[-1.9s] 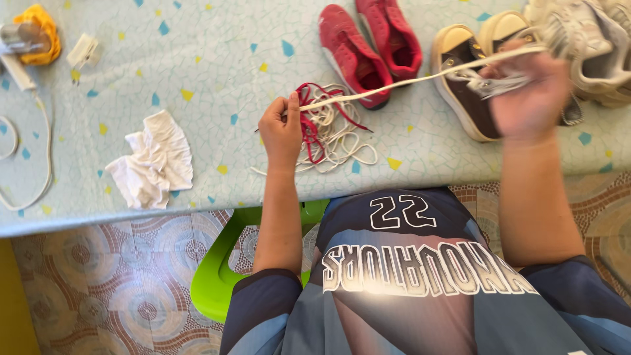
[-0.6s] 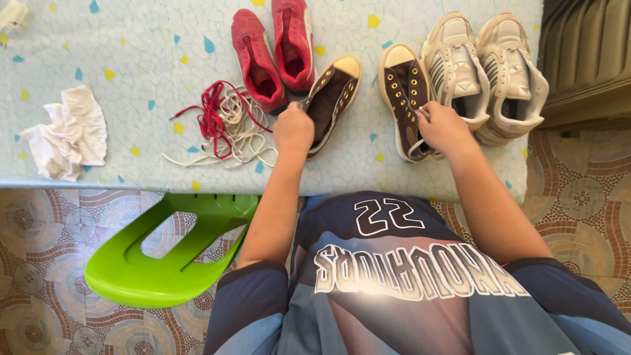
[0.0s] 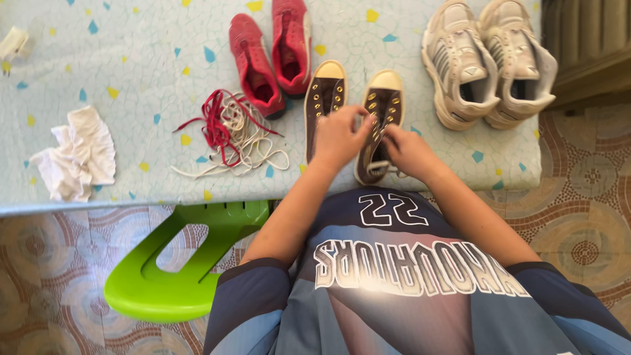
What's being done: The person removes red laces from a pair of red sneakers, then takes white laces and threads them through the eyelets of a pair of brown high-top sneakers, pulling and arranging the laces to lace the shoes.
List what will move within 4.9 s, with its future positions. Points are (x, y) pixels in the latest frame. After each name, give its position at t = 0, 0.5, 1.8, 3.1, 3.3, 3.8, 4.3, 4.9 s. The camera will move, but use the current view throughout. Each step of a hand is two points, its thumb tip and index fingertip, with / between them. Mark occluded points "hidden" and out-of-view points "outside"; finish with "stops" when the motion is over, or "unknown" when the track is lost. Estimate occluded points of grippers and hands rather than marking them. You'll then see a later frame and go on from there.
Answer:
white shoelace: (383, 163) (422, 131) (411, 115) (396, 127) (402, 128) (452, 67) (404, 92) (398, 56)
left hand: (373, 120)/(363, 117) (408, 151)/(415, 152) (387, 124)/(390, 110) (406, 127)/(413, 123) (385, 134)/(375, 146) outside (357, 83)/(362, 71) (348, 69)/(352, 65)
right hand: (386, 140)/(384, 134) (447, 92)/(435, 97) (441, 87)/(433, 98) (420, 133)/(412, 138) (454, 122)/(450, 131) (487, 97)/(481, 104) (443, 101)/(445, 106) (381, 89)/(375, 87)

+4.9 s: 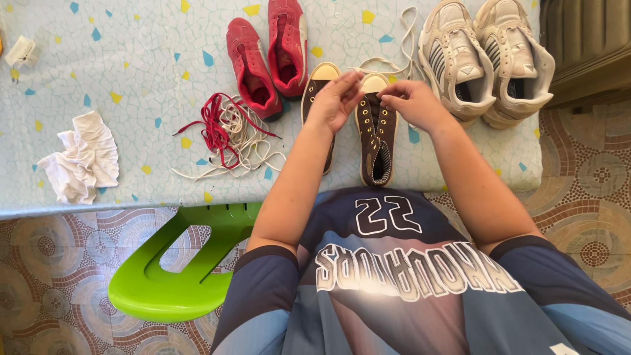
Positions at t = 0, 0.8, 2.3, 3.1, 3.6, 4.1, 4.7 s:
white shoelace: (402, 65) (408, 68) (411, 73) (414, 87) (408, 77) (402, 109) (411, 90)
left hand: (351, 77)/(356, 73) (365, 101)/(358, 88) (375, 122)/(371, 100) (391, 117)/(385, 113) (364, 114)/(362, 116) (401, 128)/(404, 123) (354, 85)/(365, 90)
right hand: (384, 98)/(379, 95) (373, 113)/(381, 110) (372, 116)/(372, 113) (432, 108)/(428, 106) (407, 132)/(413, 131) (413, 125)/(410, 126) (456, 100)/(461, 93)

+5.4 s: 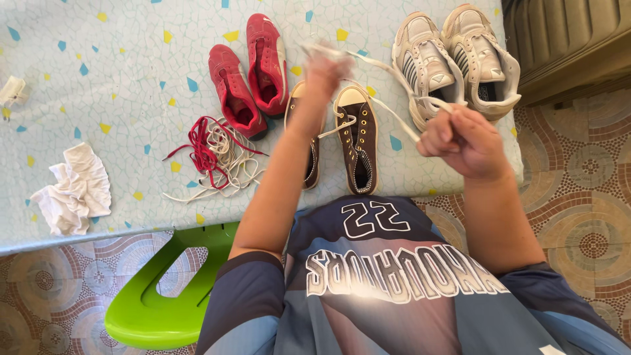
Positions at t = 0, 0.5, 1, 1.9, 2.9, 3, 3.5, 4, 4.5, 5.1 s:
brown canvas sneaker with cream toe cap: (357, 140) (357, 140) (357, 140) (357, 140) (370, 146) (371, 147) (353, 150) (357, 145) (350, 139) (350, 139)
white shoelace: (399, 89) (467, 84) (379, 125) (376, 127) (395, 130) (396, 129) (355, 130) (368, 119) (376, 93) (367, 116)
left hand: (342, 56)/(342, 60) (362, 119)/(358, 127) (372, 108)/(377, 119) (353, 143)/(355, 150) (383, 116)/(375, 82) (384, 118)/(374, 83) (361, 94)/(351, 91) (350, 81)/(354, 82) (320, 54)/(335, 64) (354, 114)/(357, 113)
right hand: (464, 111)/(452, 137) (605, 68)/(555, 106) (438, 101)/(424, 118) (439, 79)/(426, 103) (450, 122)/(453, 151) (477, 114)/(468, 142) (405, 85)/(397, 97) (411, 70)/(404, 79) (451, 82)/(437, 93) (446, 66)/(433, 80)

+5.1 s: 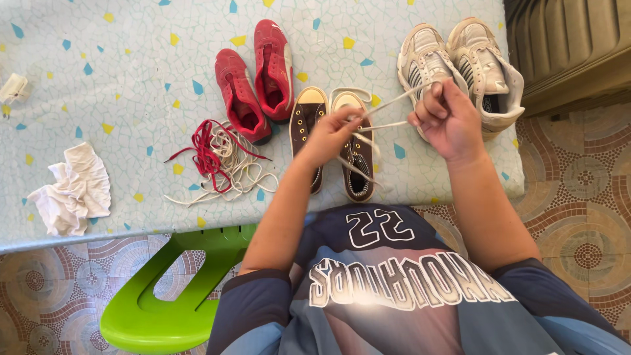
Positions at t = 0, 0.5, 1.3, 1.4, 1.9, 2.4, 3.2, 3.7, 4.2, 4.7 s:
brown canvas sneaker with cream toe cap: (354, 147) (354, 147) (354, 147) (354, 147) (354, 147) (354, 147) (354, 147) (355, 144) (355, 131) (355, 131)
white shoelace: (373, 125) (363, 112) (374, 111) (384, 107) (369, 99) (377, 49) (358, 78) (354, 75) (348, 66) (342, 69)
left hand: (359, 122)/(362, 120) (310, 109)/(304, 119) (386, 83)/(393, 53) (392, 74)/(387, 24) (406, 103)/(411, 101) (306, 24)/(315, 40) (342, 107)/(336, 102) (362, 143)/(367, 137) (352, 118)/(338, 118) (357, 126)/(335, 113)
right hand: (454, 79)/(441, 93) (480, 67)/(466, 78) (375, 135)/(359, 128) (385, 124)/(379, 132) (455, 70)/(439, 89) (467, 58)/(483, 21) (375, 130)/(375, 123) (369, 143)/(375, 120) (360, 89)/(356, 79) (349, 90)/(351, 81)

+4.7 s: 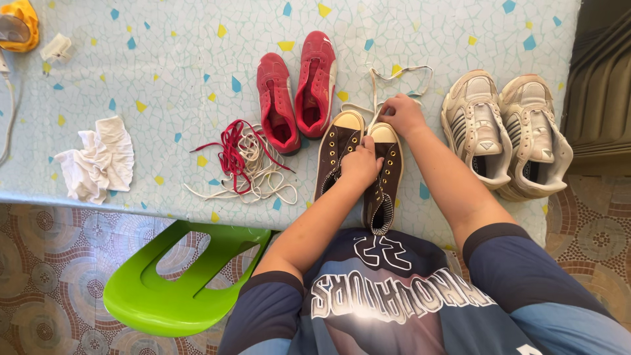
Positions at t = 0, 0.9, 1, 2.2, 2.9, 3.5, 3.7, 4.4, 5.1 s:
brown canvas sneaker with cream toe cap: (383, 177) (382, 184) (382, 185) (385, 189) (388, 191) (385, 189) (386, 191) (385, 186) (393, 222)
white shoelace: (380, 99) (417, 141) (417, 144) (409, 127) (418, 136) (417, 137) (416, 138) (416, 168) (419, 167)
left hand: (383, 159)/(363, 142) (373, 157)/(359, 141) (371, 152)/(357, 141) (388, 163)/(391, 158) (393, 160)/(393, 154) (391, 158)/(388, 157) (385, 177)/(382, 176) (367, 165)/(368, 159) (405, 208)/(401, 187)
right hand: (381, 120)/(385, 111) (468, 158)/(460, 164) (467, 163)/(459, 164) (403, 153)/(407, 151) (401, 171)/(401, 159) (387, 182)/(406, 154) (393, 181)/(408, 155) (426, 196)/(413, 196) (409, 191)/(400, 174)

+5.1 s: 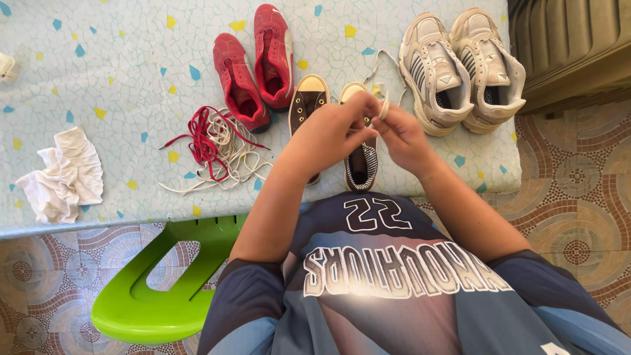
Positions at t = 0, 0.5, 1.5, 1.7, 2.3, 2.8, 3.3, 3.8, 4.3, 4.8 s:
white shoelace: (381, 99) (378, 110) (365, 117) (340, 109) (358, 119) (354, 99) (372, 117) (353, 144) (356, 148) (360, 148)
left hand: (372, 133)/(364, 113) (374, 126)/(383, 109) (397, 139)/(373, 146) (377, 125)/(358, 132) (360, 125)/(366, 128) (352, 97)/(362, 99) (376, 105)/(373, 121) (337, 110)/(314, 114) (373, 96)/(368, 103) (366, 119)/(356, 119)
right hand: (375, 122)/(364, 108) (372, 144)/(359, 143) (350, 147)/(342, 132) (341, 166)/(340, 165) (372, 119)/(358, 126) (372, 107)/(378, 115) (362, 126)/(362, 125) (373, 121)/(381, 121) (381, 105)/(381, 104) (369, 119)/(385, 122)

